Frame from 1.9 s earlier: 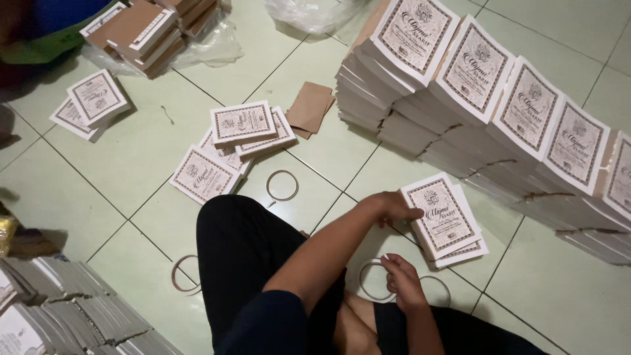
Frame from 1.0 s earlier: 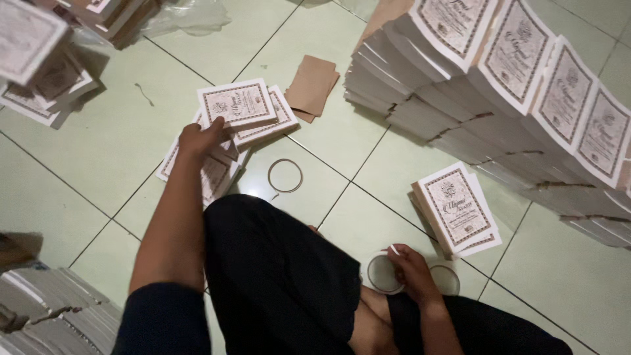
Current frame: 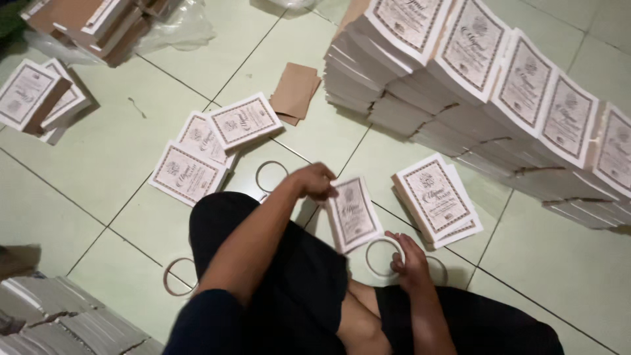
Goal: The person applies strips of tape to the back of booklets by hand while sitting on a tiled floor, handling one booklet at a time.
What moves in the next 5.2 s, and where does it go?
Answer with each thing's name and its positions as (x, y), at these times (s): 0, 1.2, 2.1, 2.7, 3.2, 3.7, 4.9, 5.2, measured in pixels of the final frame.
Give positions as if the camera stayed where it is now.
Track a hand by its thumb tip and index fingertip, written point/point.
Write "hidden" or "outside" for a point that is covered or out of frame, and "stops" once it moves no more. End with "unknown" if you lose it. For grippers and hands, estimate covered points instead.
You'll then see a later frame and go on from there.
white tape roll: (385, 257) (388, 258) (375, 260) (352, 255) (344, 234) (334, 227) (333, 226) (346, 248)
white booklet with ornate border: (353, 213) (365, 207) (363, 197) stops
left hand: (335, 193)/(335, 191) (364, 236)/(347, 205) (369, 237)/(372, 237) (354, 215)/(353, 216) (331, 187)/(341, 182) (328, 187)/(334, 185) stops
right hand: (399, 239)/(395, 238) (400, 239)/(404, 234) (373, 243)/(372, 237) (362, 235)/(359, 236) (349, 212)/(350, 215) (338, 201)/(338, 204) (339, 202)/(339, 204) (354, 225)/(354, 227)

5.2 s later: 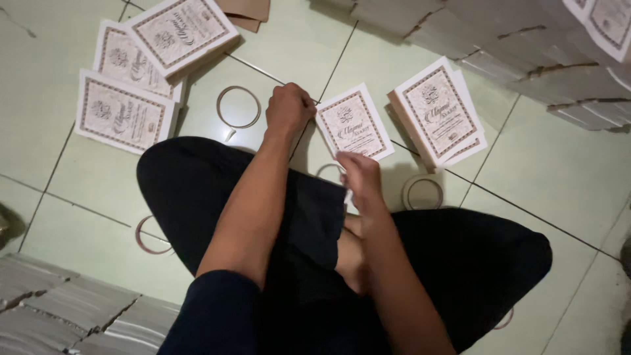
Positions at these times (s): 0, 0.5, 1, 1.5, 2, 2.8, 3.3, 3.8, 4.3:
white tape roll: (332, 180) (338, 187) (331, 181) (334, 188) (333, 188) (332, 188) (332, 185) (338, 192) (337, 185)
left hand: (307, 107)/(310, 108) (308, 108)/(311, 108) (298, 100)/(299, 103) (292, 99)/(296, 103) (292, 99)/(296, 102) (291, 99)/(295, 103) (323, 136)/(320, 114) (343, 165)/(324, 115) (341, 156)/(319, 110)
right hand: (340, 154)/(339, 155) (349, 166)/(349, 166) (345, 160)/(343, 159) (343, 161)/(341, 166) (344, 165)/(342, 170) (343, 166)/(342, 175) (342, 164)/(341, 168) stops

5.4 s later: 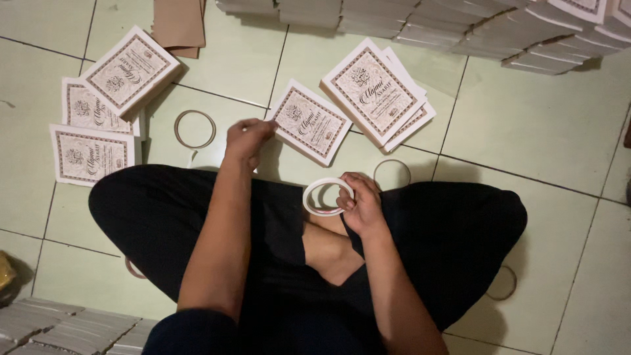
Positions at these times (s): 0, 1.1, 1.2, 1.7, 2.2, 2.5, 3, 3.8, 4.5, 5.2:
white tape roll: (327, 197) (325, 198) (325, 200) (324, 199) (328, 199) (327, 196) (327, 196) (297, 189) (282, 173) (270, 154)
white booklet with ornate border: (309, 121) (379, 87) (378, 94) stops
white booklet with ornate border: (130, 70) (130, 70) (130, 70) (128, 69) (134, 62) (170, 72) (305, 127) (296, 110) stops
left hand: (277, 124)/(266, 125) (340, 69)/(326, 74) (345, 73)/(325, 60) (129, 78)/(86, 93) (138, 77)/(121, 99) (148, 71)/(131, 58) (293, 156)/(282, 110) (298, 159)/(300, 155) (280, 151)/(276, 133) (236, 105)/(229, 83)
right hand: (347, 177)/(343, 176) (344, 183)/(340, 182) (343, 182)/(341, 183) (342, 180)/(341, 181) (345, 178)/(345, 183) (347, 178)/(345, 179) (345, 176)/(342, 176) (303, 164)/(300, 160) (283, 152)/(279, 140) (269, 130)/(271, 132)

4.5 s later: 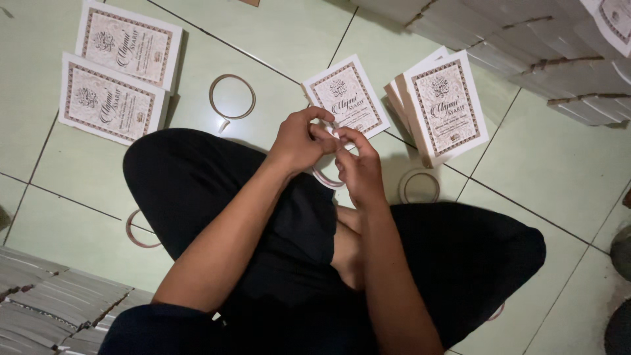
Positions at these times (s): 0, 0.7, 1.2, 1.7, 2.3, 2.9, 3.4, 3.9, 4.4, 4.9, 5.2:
white tape roll: (331, 168) (315, 142) (307, 129) (306, 127) (303, 128) (304, 127) (301, 126) (336, 182) stops
left hand: (337, 145)/(334, 124) (295, 83)/(291, 56) (289, 82)/(302, 87) (291, 83)/(303, 89) (289, 84)/(302, 89) (289, 84)/(303, 87) (297, 84)/(300, 79) (299, 83)/(303, 81) (298, 86)/(302, 85) (302, 85)/(303, 78) (333, 137)/(332, 117)
right hand: (339, 146)/(336, 132) (320, 117)/(320, 119) (310, 95)/(309, 98) (313, 93)/(312, 97) (309, 94)/(308, 99) (309, 94)/(308, 99) (308, 94)/(308, 98) (344, 156)/(344, 157) (343, 157)/(341, 160) (342, 156)/(343, 172) (343, 156)/(341, 159)

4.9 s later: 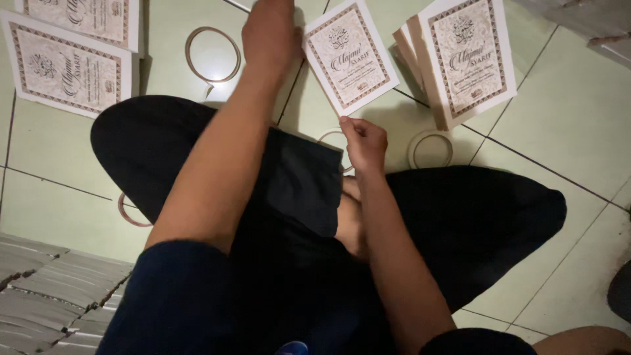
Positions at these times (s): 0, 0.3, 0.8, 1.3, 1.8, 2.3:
white tape roll: (335, 151) (336, 150) (335, 149) (356, 149) (380, 168) (384, 167)
left hand: (293, 35)/(295, 25) (333, 97)/(331, 73) (340, 115)/(331, 78) (323, 56)/(288, 17) (316, 68)/(290, 49) (319, 61)/(308, 44)
right hand: (344, 119)/(345, 137) (345, 119)/(342, 122) (343, 120)/(342, 122) (373, 129)/(371, 128) (410, 151)/(404, 147) (413, 152)/(409, 147)

